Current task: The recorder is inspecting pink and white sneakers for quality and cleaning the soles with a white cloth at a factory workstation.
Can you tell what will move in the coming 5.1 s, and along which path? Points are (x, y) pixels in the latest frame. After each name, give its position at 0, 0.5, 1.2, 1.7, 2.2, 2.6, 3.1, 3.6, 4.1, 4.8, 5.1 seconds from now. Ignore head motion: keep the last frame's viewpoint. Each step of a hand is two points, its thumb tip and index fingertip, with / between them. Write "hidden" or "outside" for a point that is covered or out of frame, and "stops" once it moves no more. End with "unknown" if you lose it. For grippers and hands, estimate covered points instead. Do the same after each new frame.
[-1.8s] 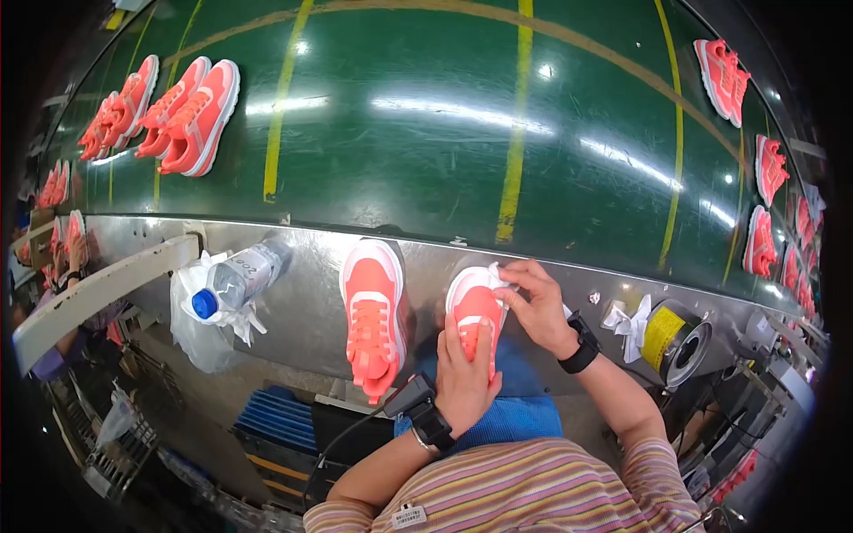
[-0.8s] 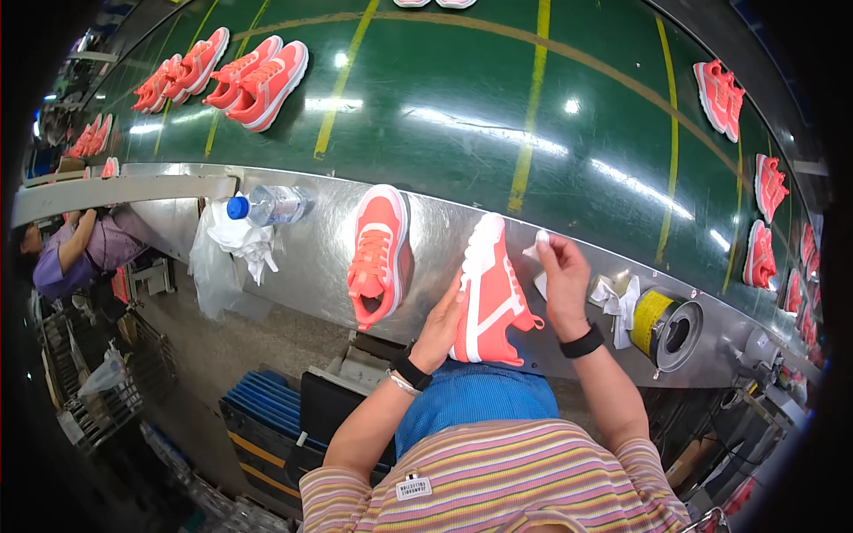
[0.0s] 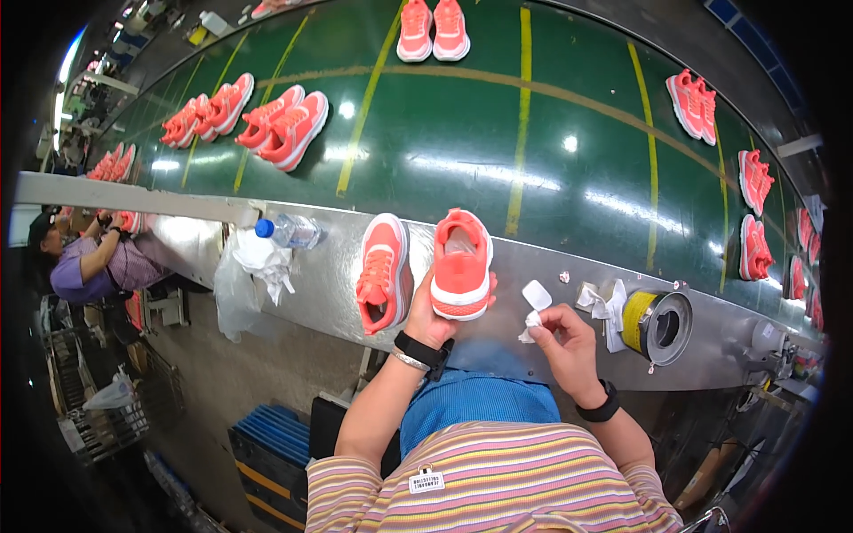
pink and white sneaker: (461, 266) (456, 262) (473, 274) (469, 271) (469, 271) (471, 271) (460, 273) (488, 271) (474, 280) (462, 285) (464, 289)
small white cloth: (530, 326) (484, 310) (527, 286) (501, 295) (497, 303) (502, 291) (499, 307) (496, 322) (486, 278) (485, 290) (533, 298)
left hand: (436, 258)/(471, 255) (436, 269)/(470, 260) (482, 343)/(462, 298) (474, 306)/(490, 276) (471, 309)/(487, 280) (470, 308)/(486, 281) (469, 309)/(485, 281) (474, 291)/(485, 257) (467, 304)/(478, 274) (462, 316)/(472, 287) (459, 320)/(464, 286)
right hand: (527, 333)/(528, 326) (481, 301)/(492, 296) (531, 282)/(531, 281) (502, 287)/(507, 285) (499, 301)/(503, 301) (504, 288)/(505, 287) (490, 274)/(489, 272) (499, 322)/(500, 319) (488, 279)/(490, 281) (486, 286)/(490, 288) (539, 294)/(536, 291)

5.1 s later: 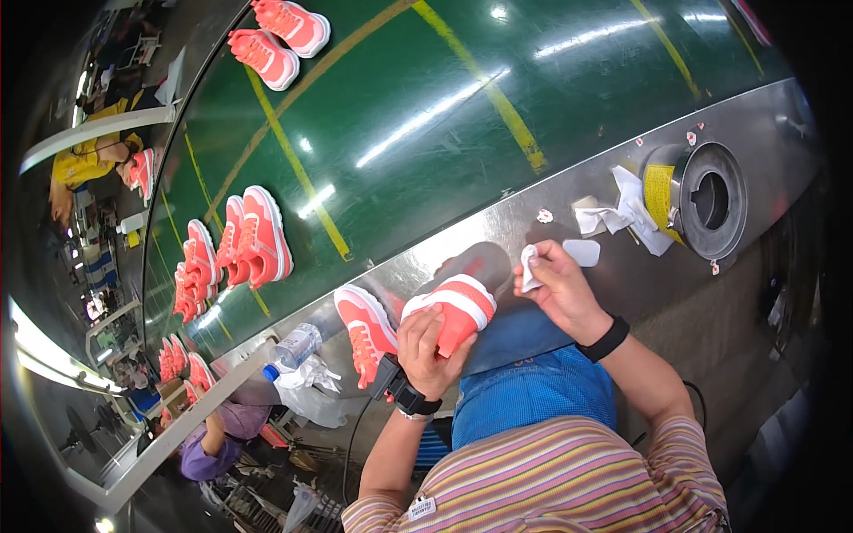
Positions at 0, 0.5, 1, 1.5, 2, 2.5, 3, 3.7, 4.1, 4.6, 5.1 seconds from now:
pink and white sneaker: (450, 310) (456, 315) (451, 324) (448, 326) (456, 326) (457, 330) (454, 332) (454, 337) stops
small white cloth: (529, 268) (505, 307) (497, 300) (503, 306) (518, 301) (506, 309) hidden hidden hidden (540, 322) (507, 331)
left hand: (469, 336)/(442, 316) (485, 339)/(469, 322) (486, 346)/(490, 333) (480, 352)/(481, 340) (496, 346)/(500, 336) (500, 346)/(500, 350) (494, 346)/(495, 355) (502, 350)/(501, 357) (504, 353)/(503, 361) (496, 354)/(497, 350) (501, 357)/(507, 350)
right hand: (533, 259)/(529, 257) (502, 302)/(501, 288) (489, 303)/(494, 299) (487, 307)/(489, 302) (517, 297)/(514, 288) (513, 306)/(509, 304) (499, 309)/(491, 307) (502, 317)/(488, 315) (519, 318)/(506, 316) (537, 321)/(535, 318) (496, 333)/(494, 324)

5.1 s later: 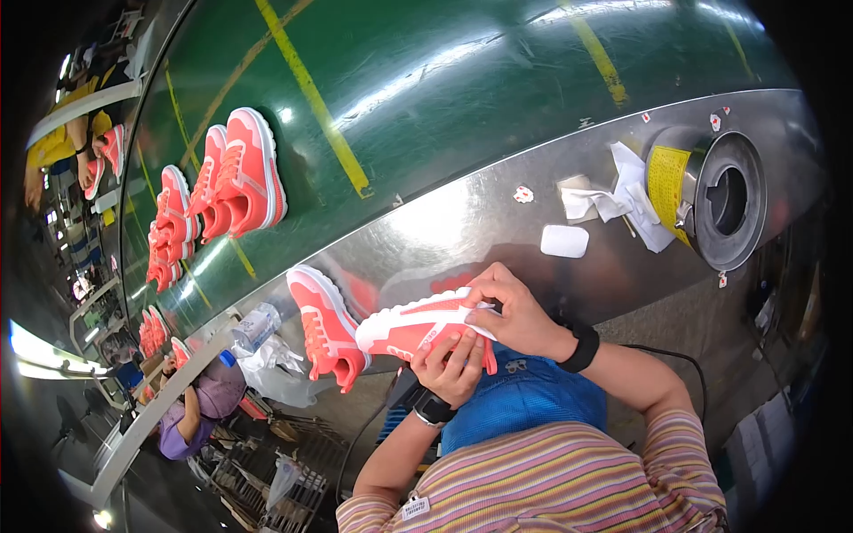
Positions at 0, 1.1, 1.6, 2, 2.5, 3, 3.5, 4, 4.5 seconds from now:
pink and white sneaker: (424, 325) (413, 333) (409, 352) (385, 295) (358, 335) stops
small white cloth: (482, 320) (512, 302) (467, 378) (484, 347) (336, 391) (296, 363) (257, 345) (252, 338) (279, 348)
clear plastic bottle with blue cap: (255, 330) (255, 330) (255, 330) (255, 330) (255, 330) (255, 330) (236, 336) (210, 351) (243, 329)
left hand: (474, 350)/(481, 342) (439, 361)/(430, 360) (437, 386)/(392, 371) (431, 342)/(442, 314) (328, 389)/(320, 375) (271, 357)/(250, 360) (260, 337)/(221, 332) (227, 353)/(222, 345) (252, 335)/(223, 332)
right hand: (470, 321)/(469, 311) (509, 294)/(505, 285) (460, 371)/(456, 364) (485, 331)/(477, 320) (333, 388)/(324, 370) (293, 364)/(286, 352) (253, 346)/(252, 335) (248, 337)/(248, 331) (278, 348)/(273, 336)

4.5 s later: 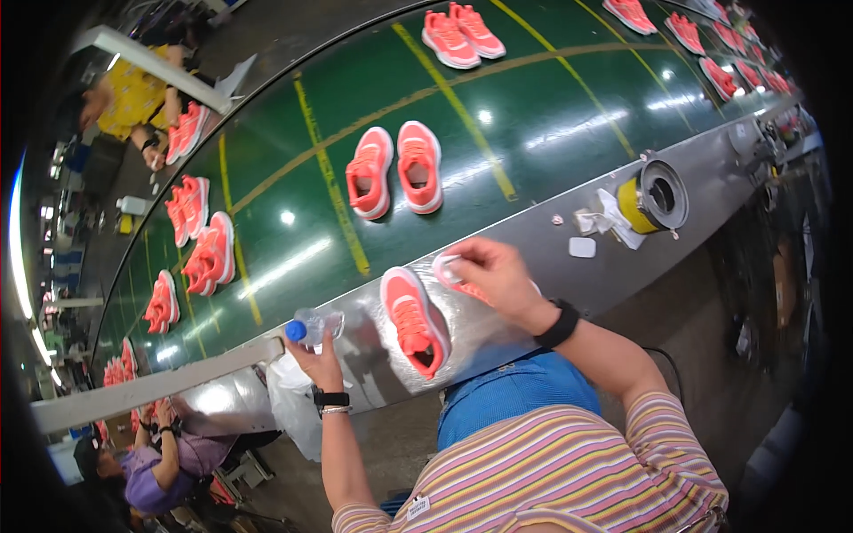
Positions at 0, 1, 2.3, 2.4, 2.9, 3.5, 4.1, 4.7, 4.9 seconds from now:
pink and white sneaker: (491, 286) (487, 300) (474, 305) (480, 307) (484, 308) (493, 303) stops
small white cloth: (446, 269) (539, 300) (513, 315) (538, 312) (523, 335) (538, 318) (534, 326) (540, 330) (540, 333)
left hand: (327, 332)/(289, 326) (488, 345)/(500, 318) (495, 354)/(504, 338) (491, 352)/(501, 335) (482, 352)/(496, 330) (483, 331)/(473, 306) (499, 336)/(493, 310) (504, 347)/(503, 321) (507, 347)/(505, 323)
right hand: (449, 266)/(444, 259) (540, 300)/(537, 293) (517, 315)/(514, 306) (537, 313)/(535, 306) (523, 334)/(524, 327) (538, 316)/(535, 309) (528, 321)/(533, 317) (530, 328)/(538, 324) (533, 329)/(538, 325)

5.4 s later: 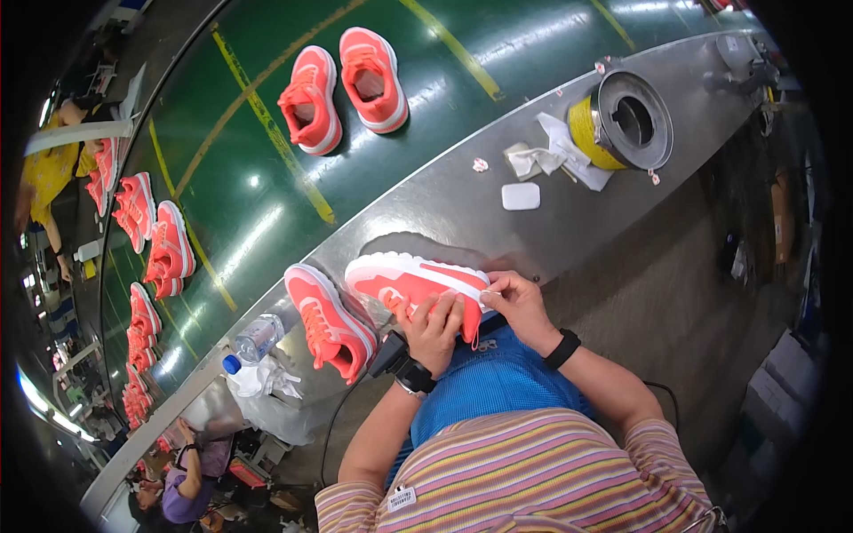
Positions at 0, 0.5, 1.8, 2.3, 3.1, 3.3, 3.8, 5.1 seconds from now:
pink and white sneaker: (417, 286) (413, 286) (417, 295) (420, 301) (427, 298) (426, 299) (432, 296) (391, 281)
pink and white sneaker: (329, 321) (329, 321) (329, 321) (329, 321) (329, 321) (329, 321) (329, 321) (354, 322)
small white cloth: (486, 298) (461, 284) (500, 265) (494, 289) (401, 272) (413, 269) (405, 263) (345, 308)
left hand: (451, 319)/(462, 299) (444, 317)/(457, 300) (448, 326)/(456, 306) (452, 329)/(460, 315) (461, 326)/(468, 311) (462, 327)/(468, 312) (469, 325)/(476, 315) (359, 350)/(357, 335)
right hand: (483, 295)/(485, 293) (460, 280)/(467, 273) (498, 264)/(496, 258) (497, 283)/(487, 281) (402, 266)/(395, 263) (407, 269)/(402, 265) (405, 262)/(398, 263) (341, 306)/(335, 299)

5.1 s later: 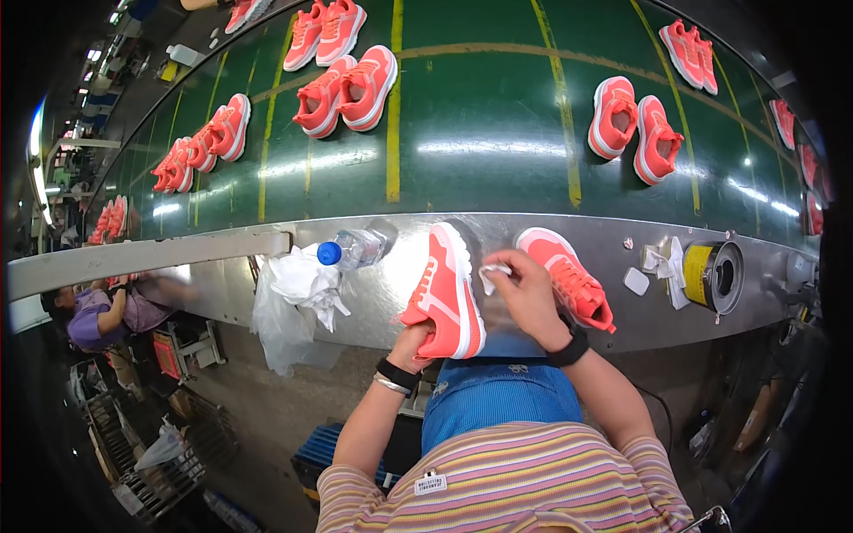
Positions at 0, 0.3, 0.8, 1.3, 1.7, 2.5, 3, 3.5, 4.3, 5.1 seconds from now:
pink and white sneaker: (568, 277) (568, 277) (568, 277) (568, 277) (568, 277) (568, 277) (568, 277) (568, 277) (542, 277) (788, 180)
pink and white sneaker: (445, 293) (448, 295) (445, 290) (448, 260) (463, 276) (461, 282) (463, 278) (459, 295) (486, 292) (757, 170)
small white cloth: (492, 276) (464, 238) (468, 279) (515, 307) (511, 297) (542, 328) (659, 294) (656, 280) (631, 287) (631, 287)
left hand: (439, 320)/(443, 306) (436, 316)/(443, 305) (436, 312)/(444, 298) (443, 274)/(452, 266) (481, 321)/(434, 292) (473, 332)/(431, 299) (471, 329)/(430, 292) (461, 339)/(458, 317) (497, 333)/(500, 326) (636, 209)/(650, 176)
right hand: (490, 272)/(488, 263) (465, 238)/(461, 231) (472, 278)/(466, 274) (511, 311)/(507, 304) (517, 294)/(513, 288) (550, 323)/(551, 313) (664, 293)/(668, 285) (659, 282)/(659, 275) (525, 356)/(515, 335) (766, 198)/(770, 193)

